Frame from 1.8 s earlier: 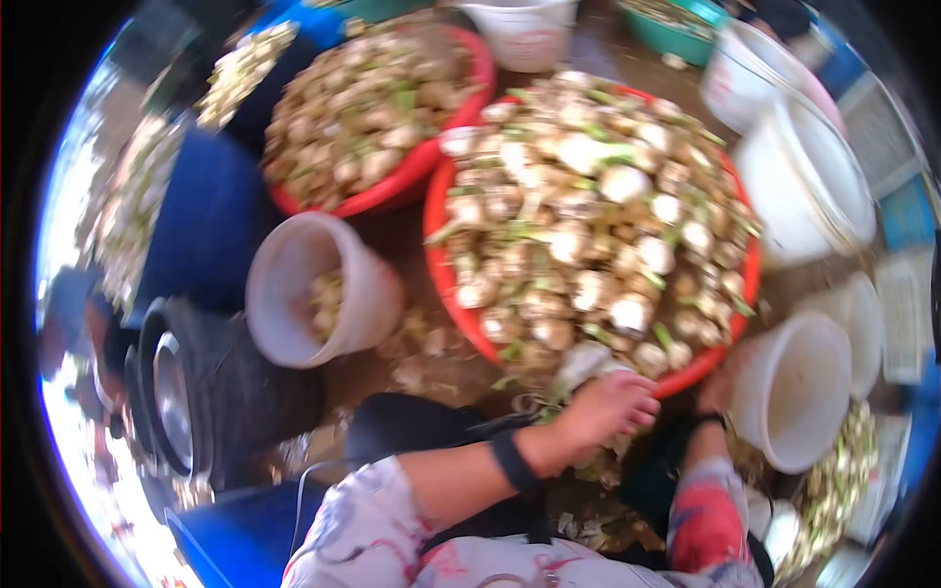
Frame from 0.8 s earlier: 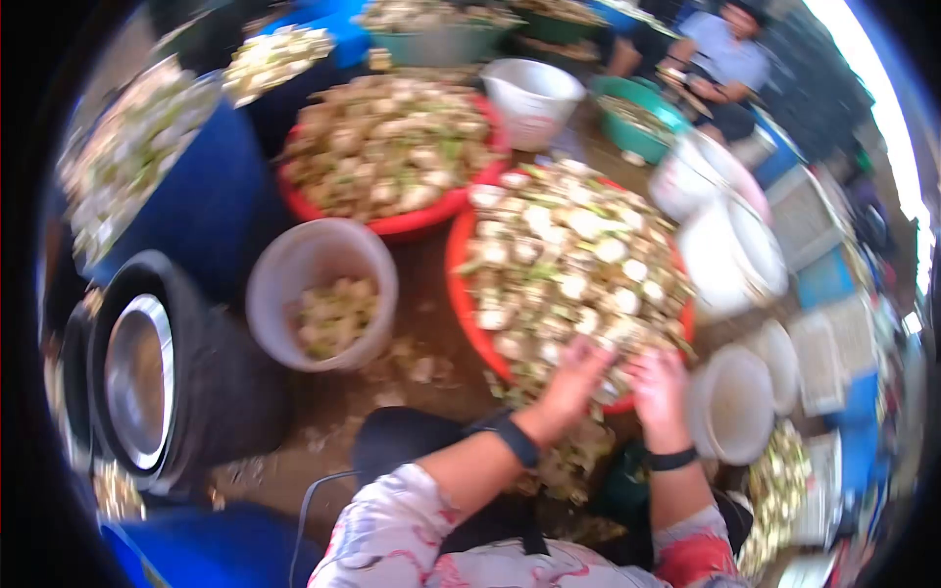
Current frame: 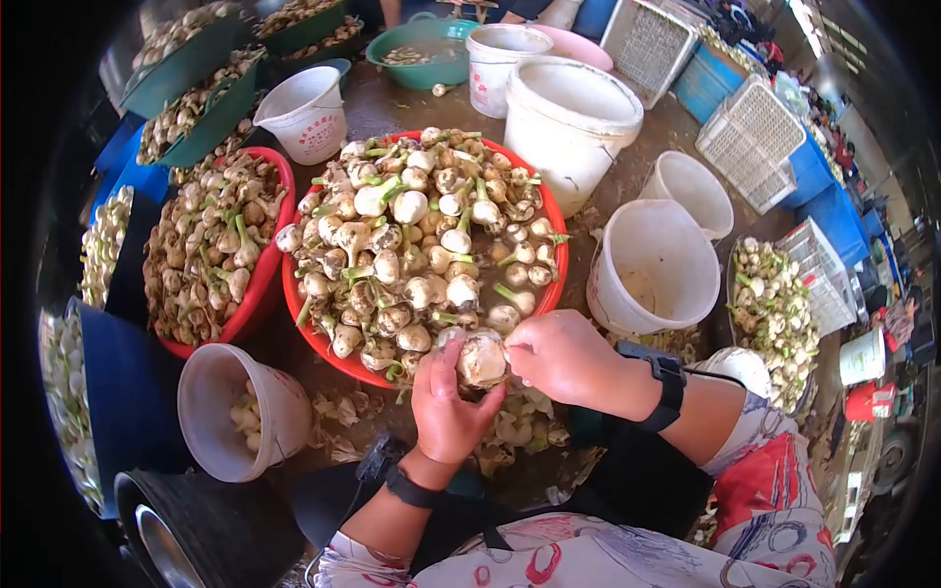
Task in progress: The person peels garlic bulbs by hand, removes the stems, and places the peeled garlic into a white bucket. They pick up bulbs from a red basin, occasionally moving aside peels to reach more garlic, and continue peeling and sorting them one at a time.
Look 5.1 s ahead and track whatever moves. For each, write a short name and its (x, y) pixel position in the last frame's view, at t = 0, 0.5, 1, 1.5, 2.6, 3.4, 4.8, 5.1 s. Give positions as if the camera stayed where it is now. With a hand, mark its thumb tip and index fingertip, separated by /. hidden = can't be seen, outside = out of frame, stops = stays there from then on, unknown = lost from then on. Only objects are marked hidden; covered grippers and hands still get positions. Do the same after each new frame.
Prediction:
garlic bulb: (481, 359) (409, 326) (447, 366) (410, 366) hidden hidden hidden hidden
garlic bulb: hidden hidden hidden hidden (395, 327) (353, 395) (375, 374) (408, 383)
left hand: (497, 387)/(461, 336) (398, 353)/(409, 304) (471, 381)/(445, 340) (397, 370)/(421, 332) (372, 341)/(365, 327) (324, 373)/(361, 361) (362, 393)/(388, 334) (385, 365)/(416, 354)
right hand: (513, 354)/(516, 353) (524, 355)/(546, 353) (484, 345)/(483, 350) (462, 291)/(459, 290) (398, 328)/(409, 316) (439, 384)/(455, 386) (452, 337)/(446, 357) (513, 277)/(494, 295)

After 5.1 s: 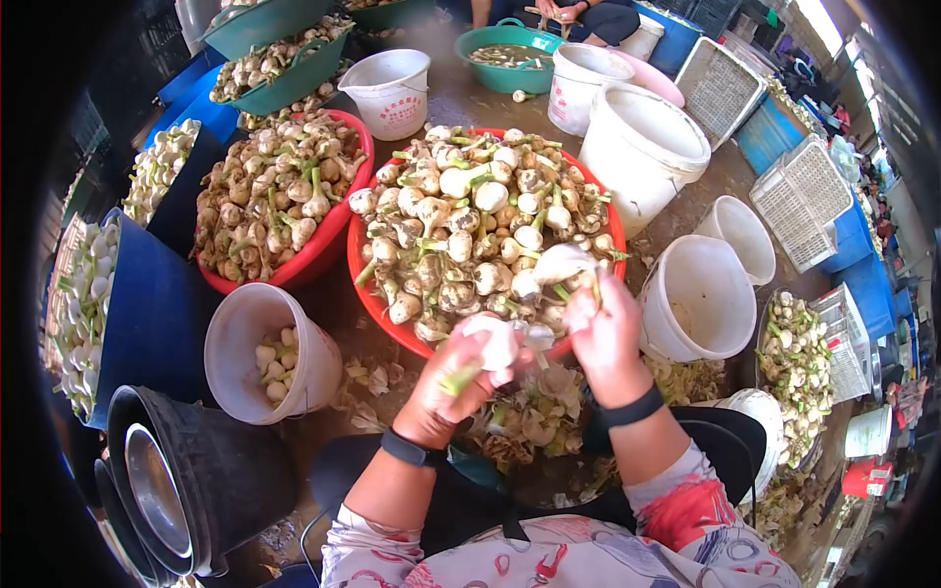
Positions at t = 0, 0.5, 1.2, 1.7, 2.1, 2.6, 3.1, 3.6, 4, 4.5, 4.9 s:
garlic bulb: (487, 345) (569, 274) (684, 245) hidden hidden hidden hidden hidden hidden hidden hidden
garlic bulb: hidden hidden hidden hidden hidden (463, 319) (477, 328) (468, 322) (430, 331) (451, 318) (455, 328)
left hand: (470, 324)/(498, 321) (518, 336)/(532, 336) (515, 324)/(526, 325) (523, 327)/(530, 337) (519, 319)/(525, 323) (470, 313)/(466, 302) (473, 318)/(470, 317) (460, 303)/(459, 307) (398, 314)/(426, 310) (462, 338)/(464, 305) (470, 345)/(479, 312)
right hand: (597, 270)/(578, 282) (561, 257)/(565, 262) (703, 235)/(686, 234) (564, 240)/(566, 251) (560, 264)/(560, 250) (497, 338)/(483, 334) (509, 335)/(501, 339) (500, 321)/(506, 340) (512, 343)/(514, 347) (489, 335)/(489, 326) (517, 321)/(506, 335)

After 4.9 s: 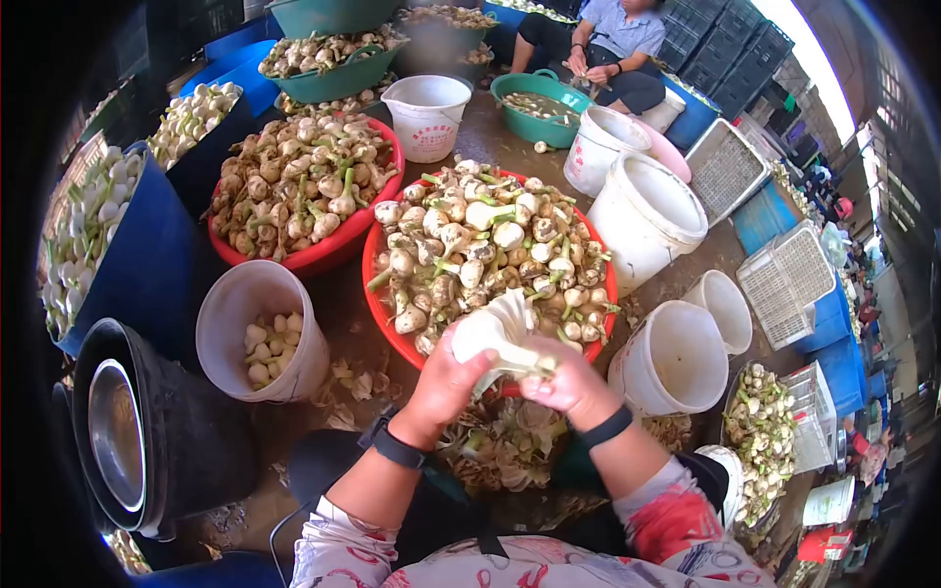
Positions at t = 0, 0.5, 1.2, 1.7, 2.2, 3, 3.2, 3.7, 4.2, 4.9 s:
garlic bulb: (478, 338) (451, 329) (567, 309) hidden hidden hidden hidden hidden hidden hidden
garlic bulb with long green stem: hidden (550, 354) (550, 354) (550, 354) (549, 354) (492, 343) (496, 342) (501, 342) (426, 319) (489, 338)
left hand: (495, 352)/(504, 327) (424, 315)/(457, 311) (490, 331)/(502, 334) (496, 336)/(507, 338) (505, 340)/(514, 341) (492, 347)/(473, 322) (499, 348)/(477, 321) (498, 344)/(482, 321) (406, 303)/(437, 301) (482, 332)/(497, 320)
right hand: (530, 342)/(518, 354) (518, 416)/(532, 388) (570, 300)/(575, 301) (568, 340)/(568, 337) (549, 352)/(557, 351) (518, 354)/(515, 377) (524, 353)/(523, 367) (522, 358)/(520, 377) (520, 401)/(526, 401) (538, 364)/(524, 368)

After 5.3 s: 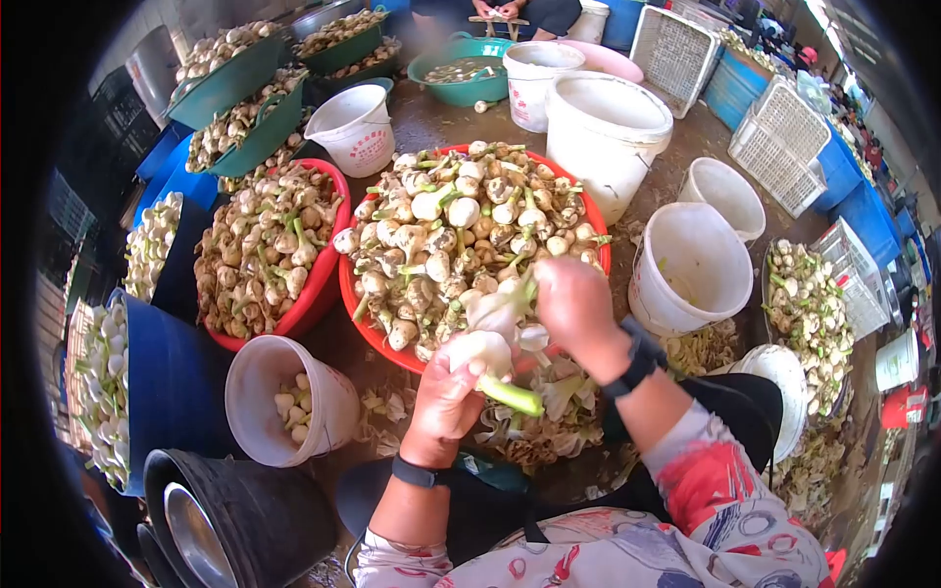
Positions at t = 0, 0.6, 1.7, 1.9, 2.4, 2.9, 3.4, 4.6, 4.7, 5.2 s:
garlic bulb with long green stem: (479, 357) (458, 325) (457, 345) (442, 339) (653, 245) hidden hidden hidden hidden hidden
garlic bulb: hidden hidden hidden hidden hidden hidden hidden (483, 297) (470, 320) (463, 337)
clump of garlic peels: hidden hidden hidden (504, 348) (501, 350) (481, 357) (498, 342) hidden hidden hidden
left hand: (483, 366)/(494, 329) (443, 333)/(461, 309) (420, 334)/(450, 321) (408, 330)/(443, 321) (547, 401)/(550, 409) (466, 376)/(462, 379) (485, 368)/(477, 367) (445, 312)/(484, 310) (446, 322)/(476, 319) (469, 349)/(441, 321)
right hand: (545, 278)/(546, 282) (487, 335)/(479, 352) (488, 350)/(500, 351) (527, 361)/(535, 348) (669, 231)/(651, 236) (450, 314)/(455, 311) (543, 283)/(554, 286) (502, 315)/(498, 304) (493, 325)/(482, 304) (495, 341)/(503, 341)

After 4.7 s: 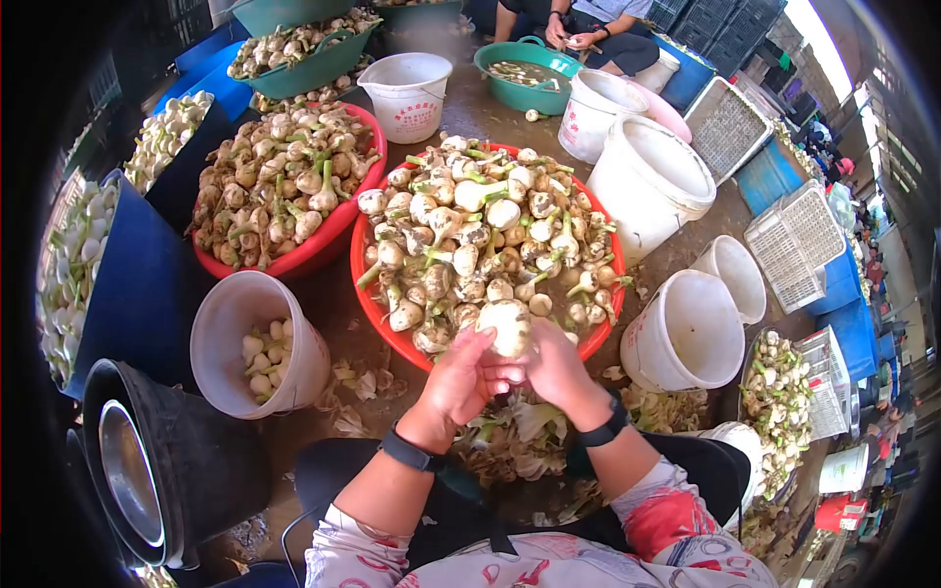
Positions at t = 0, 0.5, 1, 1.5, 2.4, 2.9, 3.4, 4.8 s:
garlic bulb: (504, 328) (498, 344) (457, 327) (469, 317) (496, 324) (496, 340) (470, 342) hidden
left hand: (484, 323)/(509, 328) (502, 358)/(477, 320) (431, 313)/(468, 321) (448, 320)/(473, 319) (504, 343)/(500, 312) (470, 325)/(494, 321) (451, 325)/(481, 319) (478, 321)/(491, 325)
right hand: (524, 339)/(521, 315) (532, 357)/(535, 358) (559, 353)/(564, 355) (537, 355)/(536, 352) (533, 340)/(519, 368) (516, 367)/(525, 386) (624, 313)/(601, 317) (554, 290)/(561, 283)

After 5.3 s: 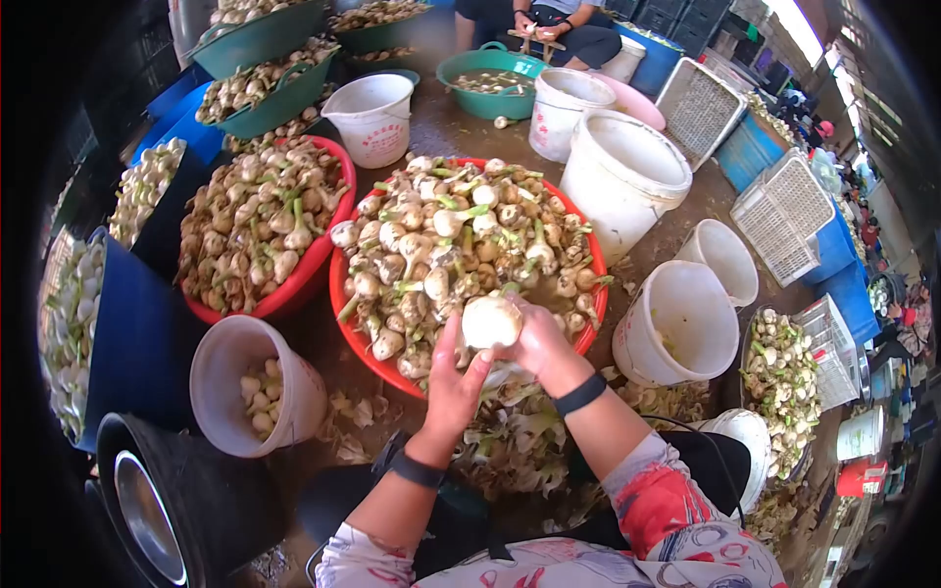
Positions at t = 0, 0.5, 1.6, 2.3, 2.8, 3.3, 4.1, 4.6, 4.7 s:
garlic bulb: (491, 322) (443, 367) (428, 365) (430, 363) (511, 355) hidden hidden hidden hidden
garlic bulb: (492, 333) (492, 333) (492, 333) (492, 333) (492, 333) (489, 333) (455, 342) (465, 391) (466, 393)
left hand: (481, 353)/(467, 325) (425, 351)/(428, 338) (428, 356)/(440, 334) (434, 368)/(445, 337) (470, 367)/(490, 360) (490, 384)/(492, 383) (449, 354)/(441, 330) (455, 373)/(458, 364) (447, 371)/(456, 363)
right hand: (510, 291)/(488, 301) (488, 378)/(499, 388) (523, 374)/(521, 372) (505, 373)/(500, 386) (526, 324)/(504, 329) (491, 310)/(506, 323) (473, 341)/(462, 350) (487, 403)/(495, 425) (485, 407)/(497, 425)

